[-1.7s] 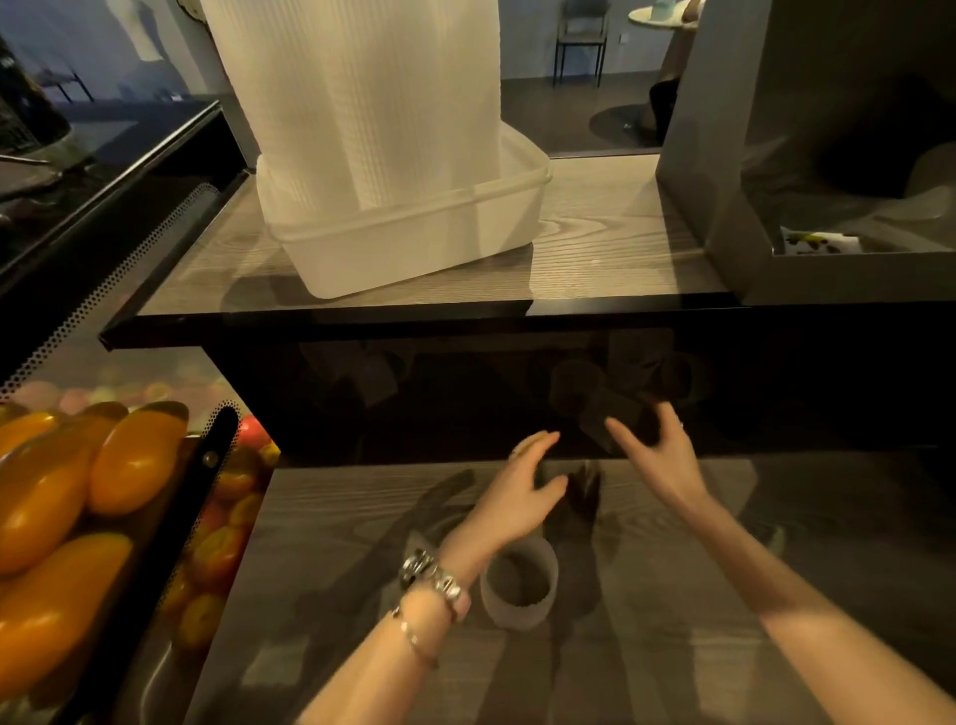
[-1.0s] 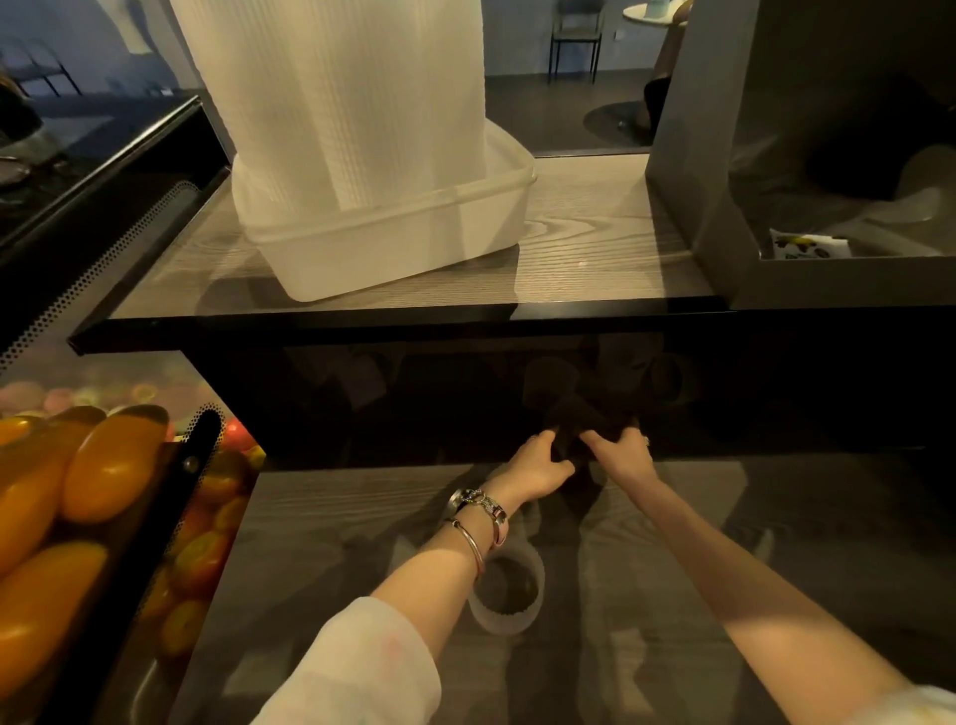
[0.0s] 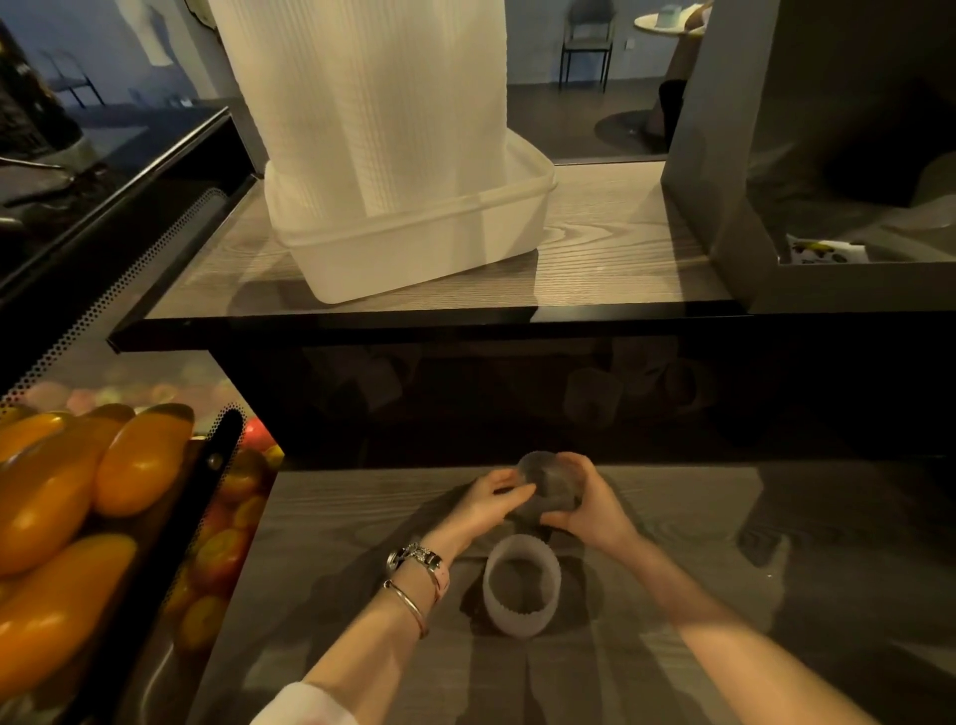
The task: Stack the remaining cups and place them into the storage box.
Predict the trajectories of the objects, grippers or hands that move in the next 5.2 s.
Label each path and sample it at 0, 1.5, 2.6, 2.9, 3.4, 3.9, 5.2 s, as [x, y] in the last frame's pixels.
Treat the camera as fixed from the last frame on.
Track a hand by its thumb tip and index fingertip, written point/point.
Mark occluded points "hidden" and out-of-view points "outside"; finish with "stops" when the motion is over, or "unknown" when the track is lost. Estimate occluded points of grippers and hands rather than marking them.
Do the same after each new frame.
translucent ribbed cup: [545, 487] [522, 579] hidden hidden hidden hidden hidden
translucent ribbed cup: [592, 396] [592, 396] [600, 388] [589, 391] [557, 434] [531, 500] [514, 567]
left hand: [537, 484]/[519, 463] [542, 627]/[507, 547] [557, 429]/[545, 396] [575, 433]/[559, 425] [555, 478]/[543, 424] [523, 535]/[521, 482] [528, 613]/[497, 534]
right hand: [537, 517]/[554, 454] [513, 628]/[534, 544] [584, 402]/[624, 388] [582, 409]/[598, 400] [539, 465]/[560, 437] [521, 505]/[546, 460] [511, 629]/[531, 527]

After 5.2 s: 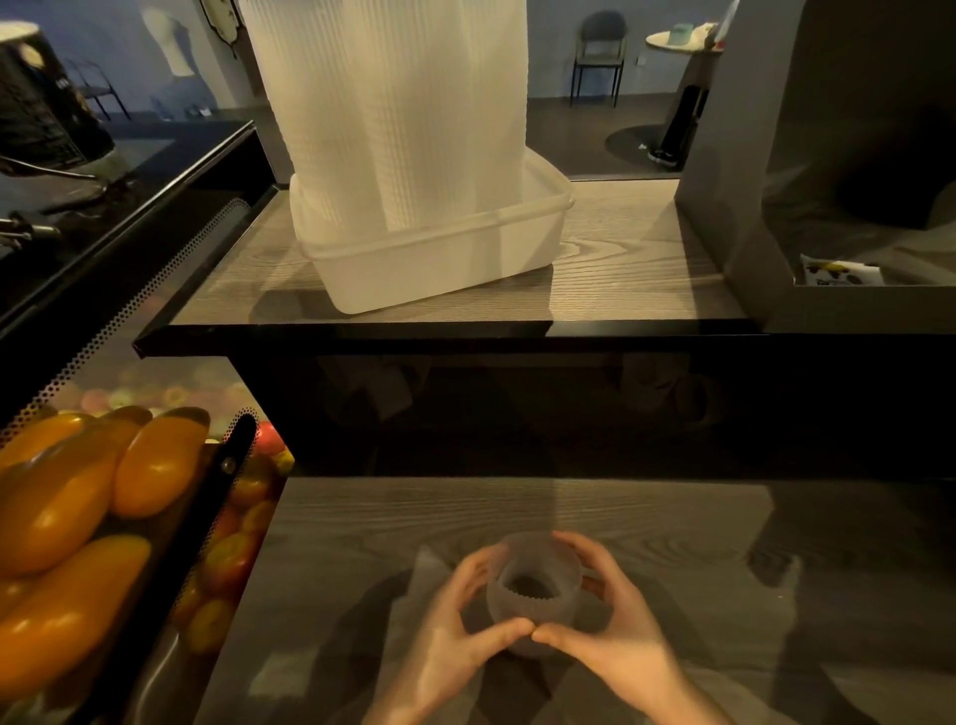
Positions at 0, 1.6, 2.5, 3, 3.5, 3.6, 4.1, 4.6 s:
translucent ribbed cup: [644, 392] [644, 392] hidden hidden [608, 428] [600, 431] [565, 495] [534, 525]
left hand: [540, 627]/[509, 546] [558, 567]/[536, 498] unknown
right hand: [522, 642]/[543, 540] [547, 639]/[562, 533] unknown

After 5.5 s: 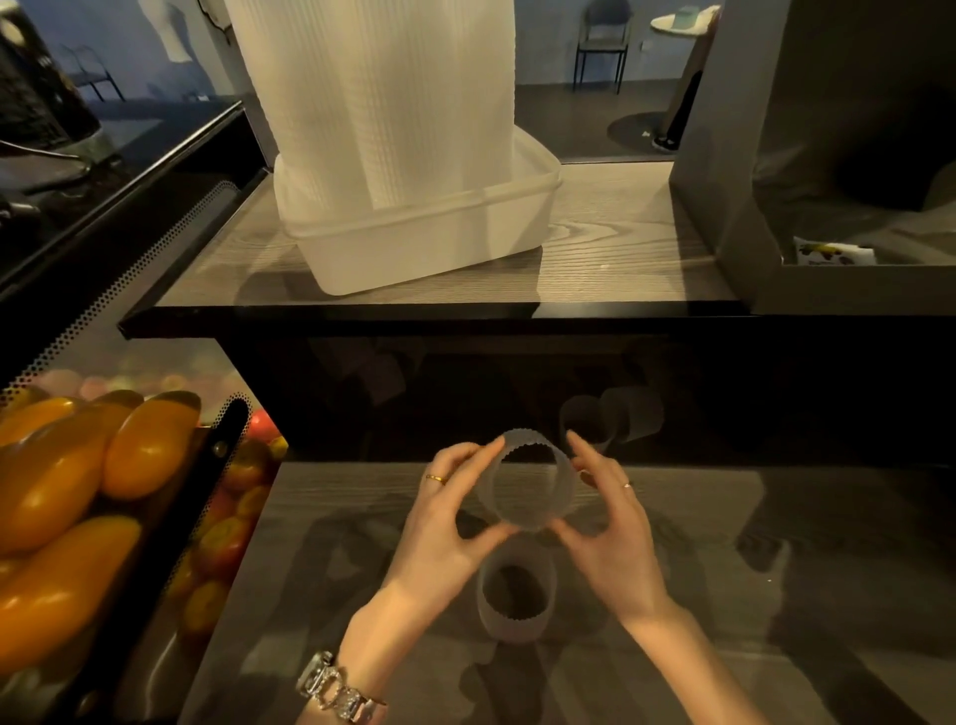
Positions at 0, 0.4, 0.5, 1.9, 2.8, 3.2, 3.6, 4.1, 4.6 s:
translucent ribbed cup: [526, 480] [521, 569] [515, 582] hidden hidden hidden hidden hidden hidden
translucent ribbed cup: [587, 423] [587, 423] [587, 423] [587, 423] [548, 442] [546, 467] [549, 439] [560, 499] [556, 524]
left hand: [522, 522]/[508, 438] [519, 624]/[492, 525] [517, 632]/[489, 538] [556, 439]/[546, 427] [528, 476]/[523, 439] [536, 495]/[515, 449] [542, 421]/[519, 411] [559, 537]/[539, 464] [553, 555]/[536, 486]
right hand: [531, 517]/[561, 434] [519, 631]/[531, 518] [510, 636]/[524, 529] [600, 464]/[598, 447] [580, 462]/[569, 429] [562, 501]/[571, 452] [556, 429]/[561, 416] [566, 536]/[575, 465] [559, 559]/[574, 493]

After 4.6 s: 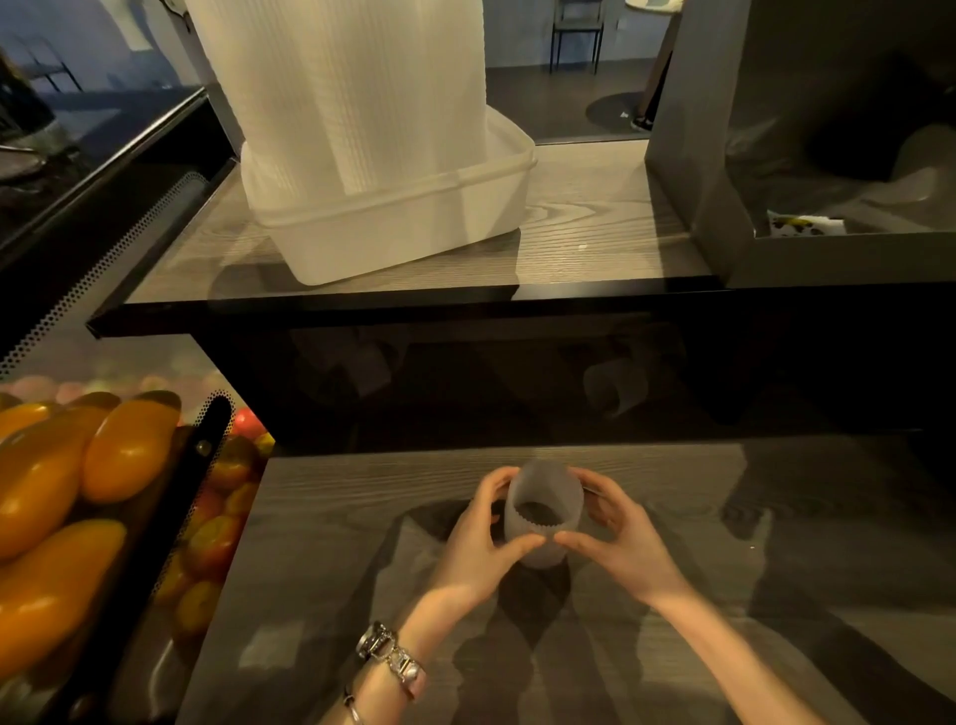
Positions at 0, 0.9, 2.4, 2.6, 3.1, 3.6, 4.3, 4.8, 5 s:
translucent ribbed cup: [614, 386] [621, 391] [554, 405] [555, 435] [546, 498] [547, 501] hidden hidden hidden
left hand: [543, 535]/[523, 468] [594, 376]/[584, 359] [556, 432]/[535, 375] [565, 473]/[542, 388] [560, 536]/[531, 460] [561, 537]/[536, 463] [613, 393]/[599, 369] [616, 376]/[607, 359] [619, 376]/[607, 360]
right hand: [548, 537]/[561, 473] [642, 402]/[645, 404] [561, 440]/[579, 386] [562, 480]/[576, 396] [542, 539]/[559, 453] [541, 543]/[554, 468] [649, 390]/[675, 358] [658, 336]/[675, 328] [647, 346]/[666, 330]

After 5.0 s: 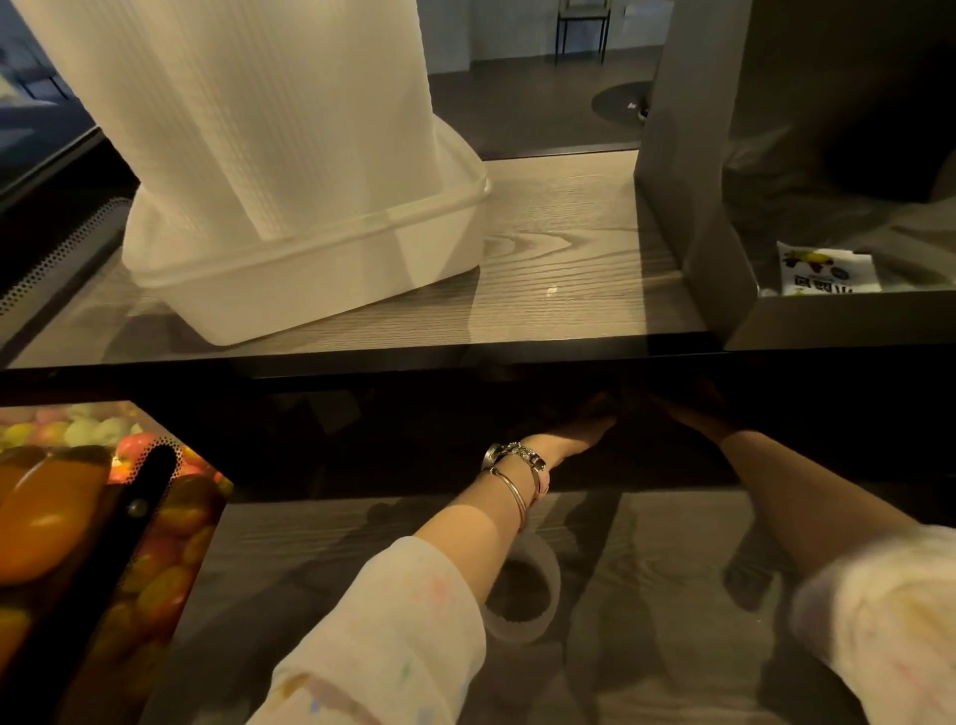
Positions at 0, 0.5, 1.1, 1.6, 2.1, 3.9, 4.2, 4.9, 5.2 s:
translucent ribbed cup: [639, 398] [590, 423] [514, 486] [508, 526] [518, 589] hidden hidden hidden hidden
translucent ribbed cup: [335, 411] [335, 411] [335, 411] [335, 411] [335, 411] [335, 411] [322, 417] [406, 506] [392, 559]
left hand: [606, 419]/[595, 396] [563, 418]/[552, 395] [515, 521]/[493, 475] [516, 557]/[496, 479] [521, 630]/[495, 538] [256, 374]/[252, 357] [267, 385]/[271, 380] [380, 541]/[391, 531] [399, 603]/[375, 540]
right hand: [639, 382]/[663, 361] [566, 455]/[577, 415] [521, 522]/[529, 484] [518, 557]/[523, 485] [521, 643]/[532, 555] [322, 406]/[341, 397] [326, 403]/[348, 403] [411, 493]/[429, 497] [384, 579]/[389, 539]

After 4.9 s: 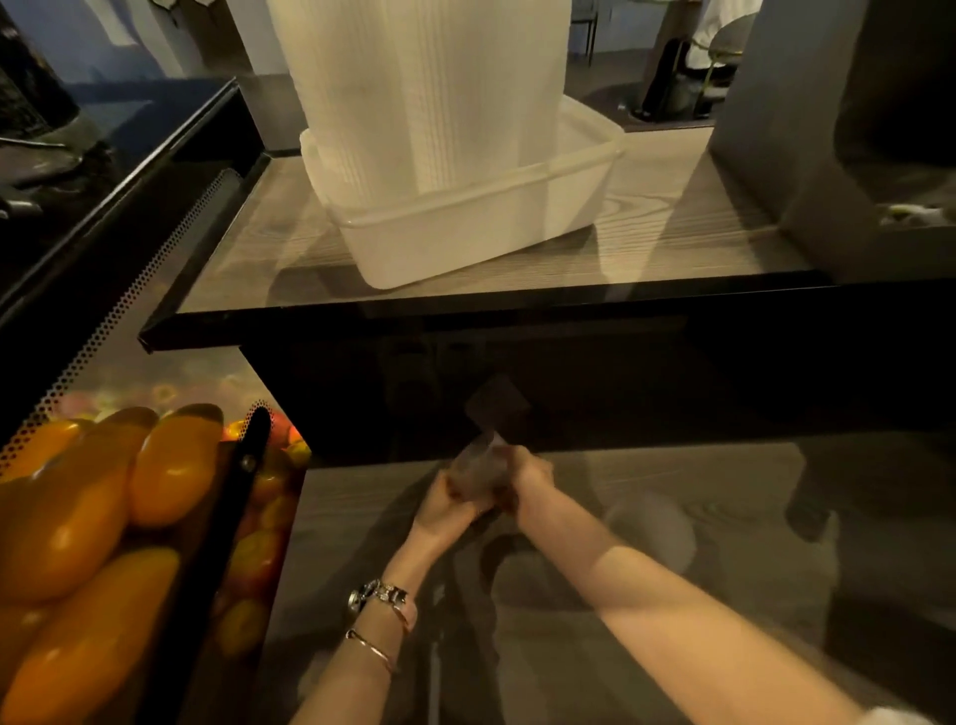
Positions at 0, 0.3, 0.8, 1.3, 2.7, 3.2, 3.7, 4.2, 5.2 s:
translucent ribbed cup: [481, 466] [475, 514] [482, 512] [618, 500] hidden hidden hidden hidden hidden
translucent ribbed cup: [497, 404] [497, 404] [497, 404] [497, 404] [497, 404] [498, 404] [536, 436] [562, 448] [596, 544]
left hand: [469, 495]/[480, 485] [494, 549]/[461, 495] [504, 553]/[455, 484] [667, 563]/[602, 461] [600, 558]/[545, 481] [485, 437]/[472, 417] [527, 463]/[506, 420] [558, 464]/[527, 424] [597, 584]/[566, 507]
right hand: [494, 450]/[504, 456] [480, 527]/[483, 490] [479, 561]/[504, 464] [622, 562]/[673, 471] [644, 560]/[616, 479] [534, 427]/[528, 398] [538, 462]/[530, 426] [557, 470]/[555, 426] [595, 587]/[600, 500]

